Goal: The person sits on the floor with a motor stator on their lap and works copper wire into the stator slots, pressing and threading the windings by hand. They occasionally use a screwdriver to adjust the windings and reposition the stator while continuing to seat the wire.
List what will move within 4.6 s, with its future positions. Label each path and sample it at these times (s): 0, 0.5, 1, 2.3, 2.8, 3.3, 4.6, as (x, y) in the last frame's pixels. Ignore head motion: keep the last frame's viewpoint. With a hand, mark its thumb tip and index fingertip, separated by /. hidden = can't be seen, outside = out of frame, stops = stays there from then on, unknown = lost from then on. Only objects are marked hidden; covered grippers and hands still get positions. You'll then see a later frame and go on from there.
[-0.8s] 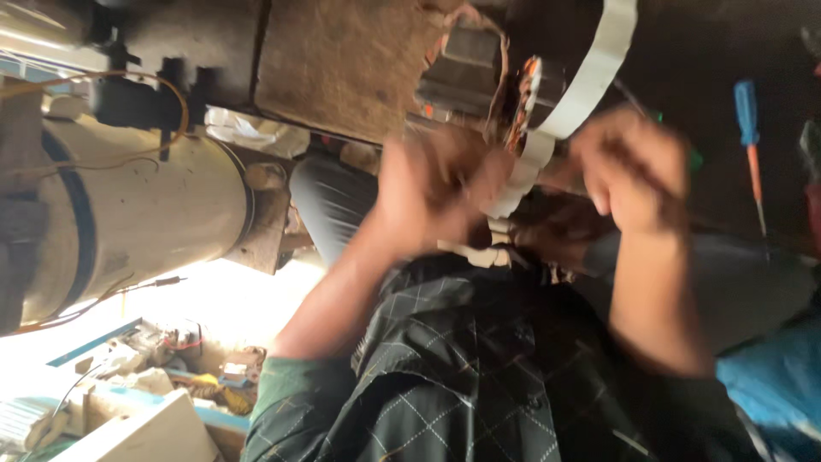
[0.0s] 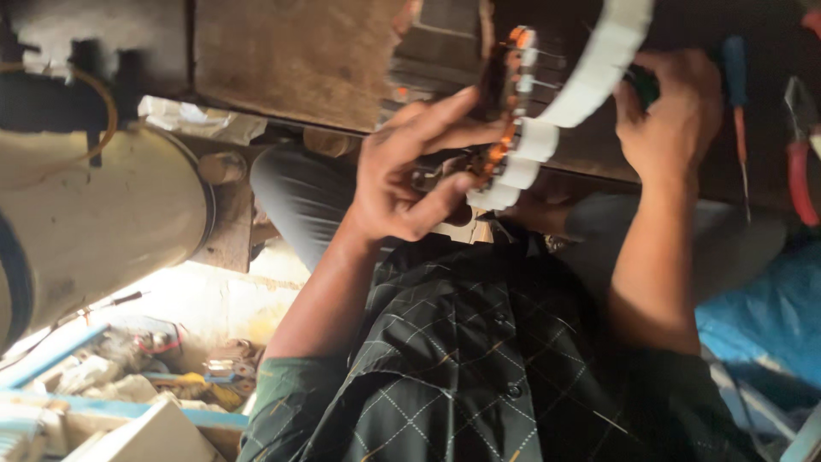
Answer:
motor stator with copper windings: (516, 122) (497, 143) (489, 154) (520, 115) (520, 106) (521, 110) (484, 156)
white insulation paper strip: (593, 80) (528, 92) (507, 96) (610, 66) (626, 76) (629, 70) (498, 111)
blue-handled screwdriver with orange shaft: (739, 113) (739, 113) (771, 211) (697, 165) (695, 186) (721, 196) (662, 169)
left hand: (469, 179)/(467, 84) (448, 182)/(437, 99) (445, 186)/(432, 106) (456, 177)/(465, 129) (460, 184)/(469, 136) (476, 183)/(482, 106) (468, 205)/(443, 161)
right hand: (619, 91)/(640, 65) (734, 191)/(743, 170) (692, 194)/(705, 187) (604, 155)/(630, 141) (622, 163)/(643, 159) (642, 164)/(667, 160) (536, 159)/(564, 157)

